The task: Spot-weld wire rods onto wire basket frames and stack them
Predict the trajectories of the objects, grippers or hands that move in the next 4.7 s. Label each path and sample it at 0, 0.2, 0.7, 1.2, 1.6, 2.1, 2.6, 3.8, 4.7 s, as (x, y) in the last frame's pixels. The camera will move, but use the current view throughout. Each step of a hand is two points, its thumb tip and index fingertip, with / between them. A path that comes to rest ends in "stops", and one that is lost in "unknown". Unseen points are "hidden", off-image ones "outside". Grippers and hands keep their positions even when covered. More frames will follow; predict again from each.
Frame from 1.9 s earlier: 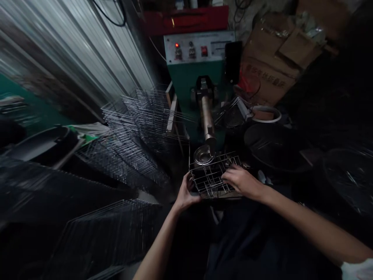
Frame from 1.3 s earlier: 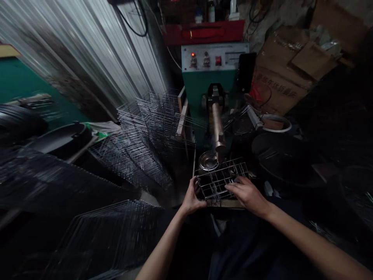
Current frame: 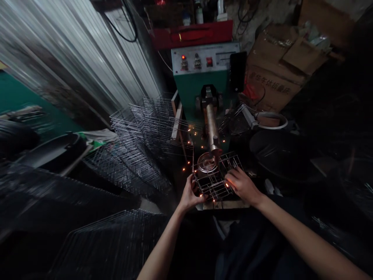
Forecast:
wire basket frame: (218, 177) (214, 175) (212, 171) (212, 166) (224, 196) (226, 190) (225, 183) (215, 171) (218, 183)
left hand: (207, 196)/(196, 174) (206, 189)/(195, 170) (203, 183)/(194, 166) (204, 187)/(193, 164) (204, 210)/(199, 179) (221, 203)/(216, 178) (219, 199)/(215, 176) (212, 172)/(206, 156) (201, 200)/(193, 176)
right hand: (226, 180)/(223, 180) (222, 172)/(223, 172) (225, 165)/(223, 166) (232, 171)/(229, 172) (244, 192)/(245, 193) (229, 198)/(225, 196) (234, 193)/(222, 188) (223, 166)/(224, 165) (252, 186)/(253, 185)

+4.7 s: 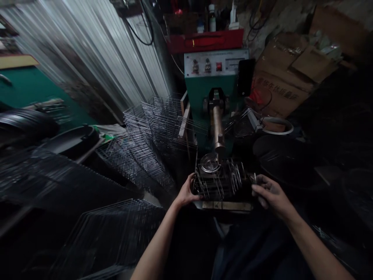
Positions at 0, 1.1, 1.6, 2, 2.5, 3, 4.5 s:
wire basket frame: (220, 180) (228, 183) (225, 176) (222, 172) (223, 165) (219, 163) (228, 188)
left hand: (203, 195)/(197, 172) (220, 192)/(214, 166) (221, 183)/(213, 162) (220, 174)/(211, 153) (216, 166)/(210, 146) (211, 174)/(200, 144) (221, 198)/(217, 171)
right hand: (253, 184)/(254, 183) (233, 190)/(224, 185) (229, 181)/(222, 177) (225, 170)/(227, 169) (227, 162)/(227, 163) (238, 163)/(235, 163) (234, 198)/(223, 191)

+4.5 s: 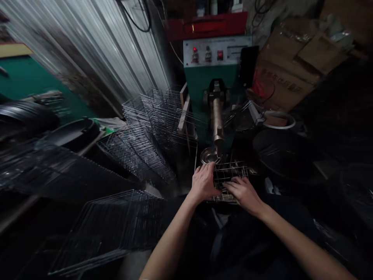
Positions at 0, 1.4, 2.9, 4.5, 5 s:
wire basket frame: (226, 181) (220, 164) (223, 160) (232, 202) (230, 211)
left hand: (219, 191)/(216, 164) (216, 166)/(210, 144) (210, 182)/(207, 175) unknown
right hand: (231, 191)/(221, 184) (224, 162)/(225, 162) (243, 140)/(245, 145) (248, 176)/(247, 174) unknown

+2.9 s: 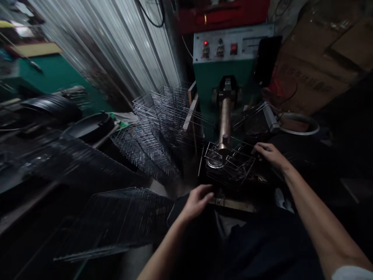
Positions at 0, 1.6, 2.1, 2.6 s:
wire basket frame: (229, 163) (235, 213) (232, 222) (230, 229)
right hand: (254, 143)/(255, 149) (256, 187)/(255, 184) unknown

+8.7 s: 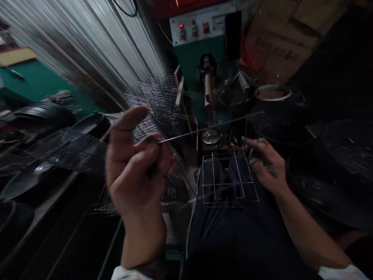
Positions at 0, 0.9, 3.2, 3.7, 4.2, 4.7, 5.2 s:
wire basket frame: (228, 180) (229, 178) (218, 163) (218, 163) (218, 163) (230, 180) (233, 182)
rectangular wire frame: (214, 159) (228, 174) hidden hidden hidden hidden hidden
rectangular wire loop: hidden hidden hidden hidden (290, 115) (229, 174) (230, 175)
left hand: (162, 144)/(147, 110) (202, 171)/(205, 158) unknown
right hand: (248, 161)/(245, 140) (246, 165)/(242, 156) (279, 130)/(283, 128) (273, 129)/(275, 127) (336, 124)/(330, 118) (257, 182)/(251, 176) (251, 170)/(248, 165)

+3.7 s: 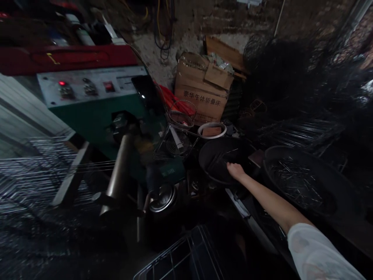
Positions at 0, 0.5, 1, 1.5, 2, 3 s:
wire basket frame: (178, 258) (178, 258) outside (210, 276) (211, 274) (205, 262)
rectangular wire loop: hidden (238, 180) outside outside outside outside
right hand: (227, 170)/(228, 166) (286, 194)/(273, 178) outside outside/(219, 259) (225, 277)/(215, 256) outside/(223, 260)

